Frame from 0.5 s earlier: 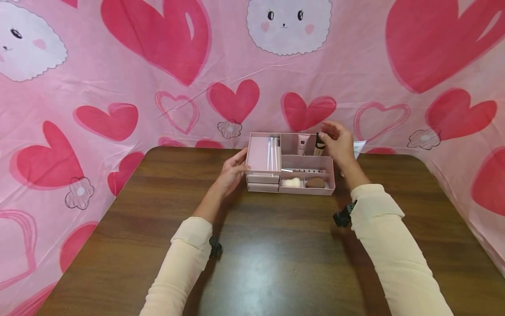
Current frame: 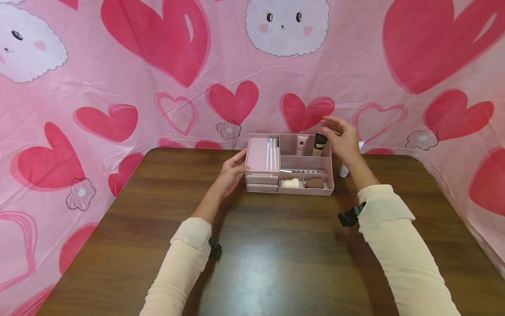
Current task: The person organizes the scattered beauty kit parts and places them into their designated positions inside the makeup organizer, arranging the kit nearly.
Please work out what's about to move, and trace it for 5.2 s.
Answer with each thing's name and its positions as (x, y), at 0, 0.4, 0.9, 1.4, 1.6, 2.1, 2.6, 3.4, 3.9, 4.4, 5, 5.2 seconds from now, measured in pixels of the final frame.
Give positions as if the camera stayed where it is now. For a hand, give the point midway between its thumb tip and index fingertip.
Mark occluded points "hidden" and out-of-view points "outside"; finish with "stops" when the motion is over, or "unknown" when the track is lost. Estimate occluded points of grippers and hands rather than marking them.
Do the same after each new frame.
white and lavender cosmetic tube: (348, 164) (348, 164) (348, 164) (348, 164) (348, 164) (351, 160) (351, 159) (350, 158) (351, 155) (350, 149) (347, 137) (344, 135)
right hand: (325, 121) (336, 120) (356, 120) (361, 129) (358, 135) (353, 143) (356, 143) (357, 143) (357, 139) (356, 129) (354, 118) (352, 116)

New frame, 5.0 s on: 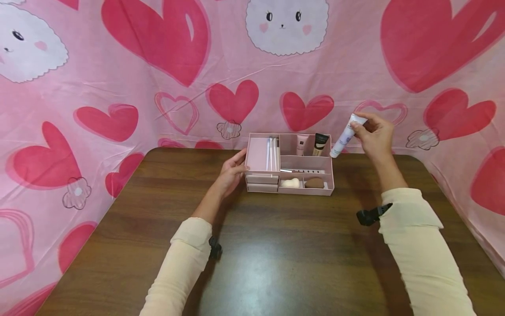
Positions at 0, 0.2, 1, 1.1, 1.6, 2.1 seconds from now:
white and lavender cosmetic tube: (346, 135) (344, 133) (335, 136) (334, 137) (332, 138) (328, 144)
right hand: (354, 117) (352, 116) (340, 119) (339, 119) (338, 121) (334, 127)

